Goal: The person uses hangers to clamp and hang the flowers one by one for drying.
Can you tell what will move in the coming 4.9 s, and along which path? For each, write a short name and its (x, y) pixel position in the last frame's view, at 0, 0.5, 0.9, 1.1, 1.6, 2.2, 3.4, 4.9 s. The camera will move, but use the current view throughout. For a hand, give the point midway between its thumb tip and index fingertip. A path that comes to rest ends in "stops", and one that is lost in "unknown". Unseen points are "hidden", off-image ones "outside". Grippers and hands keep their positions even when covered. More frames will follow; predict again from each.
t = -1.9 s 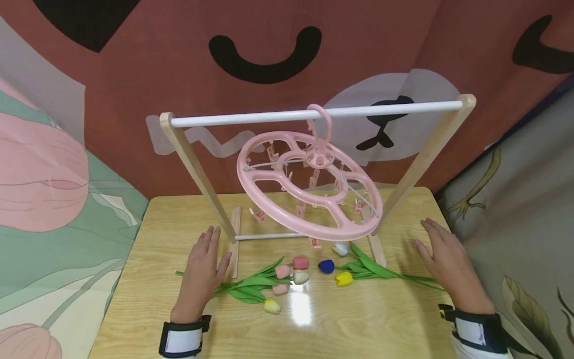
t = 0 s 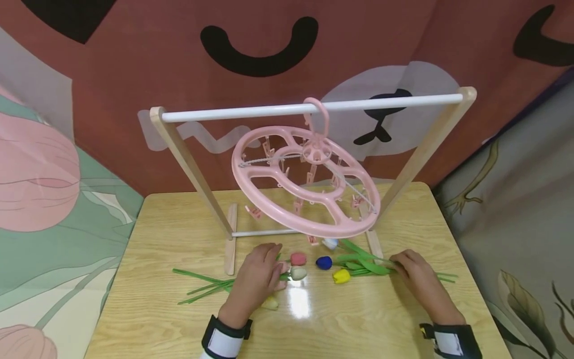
light blue tulip: (370, 256) (361, 254) (347, 256) (340, 256) (333, 260) (328, 258) (298, 254) (265, 239)
left hand: (283, 256) (308, 257) (316, 256) (320, 256) (321, 259) (312, 257) (288, 249) (278, 246)
right hand: (395, 265) (383, 259) (365, 256) (356, 258) (346, 258) (335, 273) (324, 242) (305, 232)

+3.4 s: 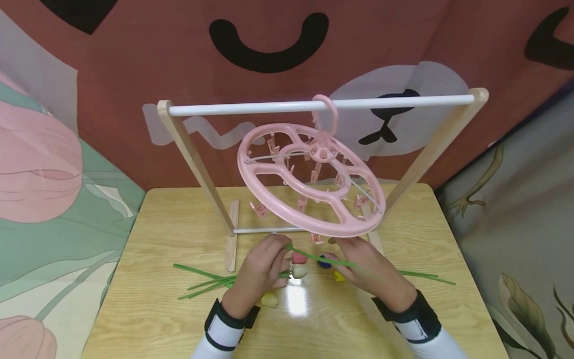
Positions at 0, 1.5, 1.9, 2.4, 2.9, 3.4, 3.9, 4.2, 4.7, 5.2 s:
light blue tulip: (301, 252) (266, 239) (268, 235) (267, 234) (265, 233) (265, 234) (265, 233) (272, 240) stops
left hand: (291, 247) (281, 244) (285, 241) (288, 238) (286, 235) (287, 236) (289, 237) (283, 240) (284, 241) (308, 261)
right hand: (327, 242) (309, 231) (297, 231) (290, 228) (289, 226) (292, 235) (330, 264) (376, 254) (412, 244) (414, 253)

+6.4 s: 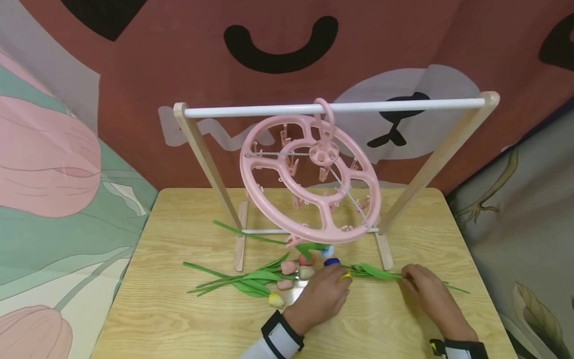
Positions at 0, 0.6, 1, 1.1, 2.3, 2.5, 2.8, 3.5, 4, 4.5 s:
bright yellow tulip: (387, 276) (386, 267) (373, 265) (368, 264) (334, 263) (323, 262) (308, 260) (299, 245) (307, 248) (306, 251)
left hand: (352, 287) (364, 272) (360, 267) (357, 266) (331, 263) (324, 264) (319, 262) (317, 251) (322, 248) (322, 248)
right hand: (406, 280) (397, 266) (381, 261) (379, 264) (365, 243) (352, 236) (346, 233) (336, 238) (326, 240) (322, 241)

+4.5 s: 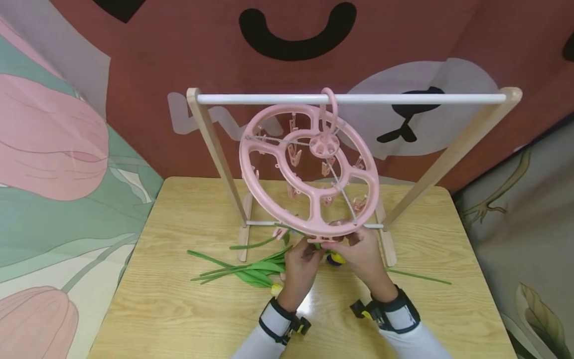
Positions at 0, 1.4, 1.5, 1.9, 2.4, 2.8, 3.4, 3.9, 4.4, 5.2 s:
dark blue tulip: (391, 271) (391, 271) (391, 271) (391, 271) (391, 271) (380, 270) (393, 257) (397, 257) (389, 249) (378, 243)
left hand: (328, 242) (316, 248) (316, 252) (321, 261) (335, 275) (345, 273) (358, 263) (356, 264) (361, 265) (355, 258)
right hand: (328, 235) (401, 243) (408, 244) (416, 257) (406, 276) (401, 276) (402, 266) (406, 262) (395, 256) (387, 271)

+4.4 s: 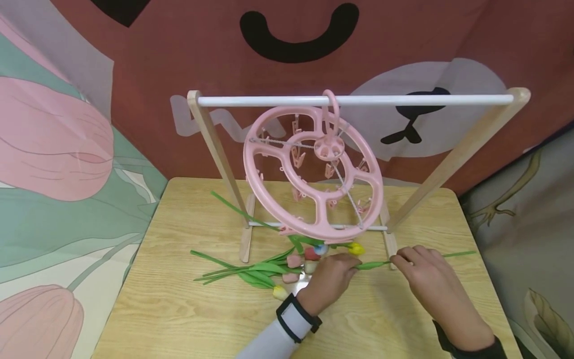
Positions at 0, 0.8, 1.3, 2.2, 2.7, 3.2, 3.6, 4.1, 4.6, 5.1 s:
pink round clip hanger: (314, 170) (314, 170) (314, 170) (315, 170) (322, 171) (324, 172) (327, 172) (334, 173) (328, 173) (327, 170)
dark blue tulip: (375, 263) (371, 255) (363, 256) (337, 251) (329, 252) (314, 248) (313, 248) (317, 249) (315, 249) (313, 246)
left hand: (364, 268) (358, 260) (354, 256) (344, 259) (339, 263) (336, 260) (338, 255) stops
right hand: (398, 260) (389, 274) (389, 236) (366, 209) (370, 220) (364, 233) (356, 241) (345, 243) stops

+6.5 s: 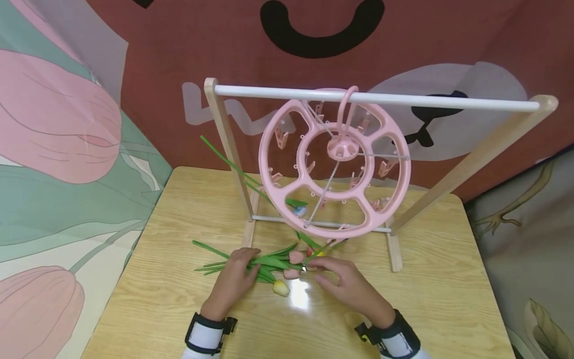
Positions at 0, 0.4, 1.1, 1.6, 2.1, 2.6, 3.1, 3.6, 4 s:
pale pink tulip: (260, 261) (260, 261) (257, 261) (266, 267) (281, 266) (291, 262) (300, 251) stops
left hand: (262, 260) (241, 265) (235, 266) (258, 271) (280, 272) (299, 269) (315, 266) (329, 261) (323, 259)
right hand: (312, 272) (308, 268) (314, 263) (309, 273) (319, 275) (329, 278) (335, 273) (335, 274) (372, 243)

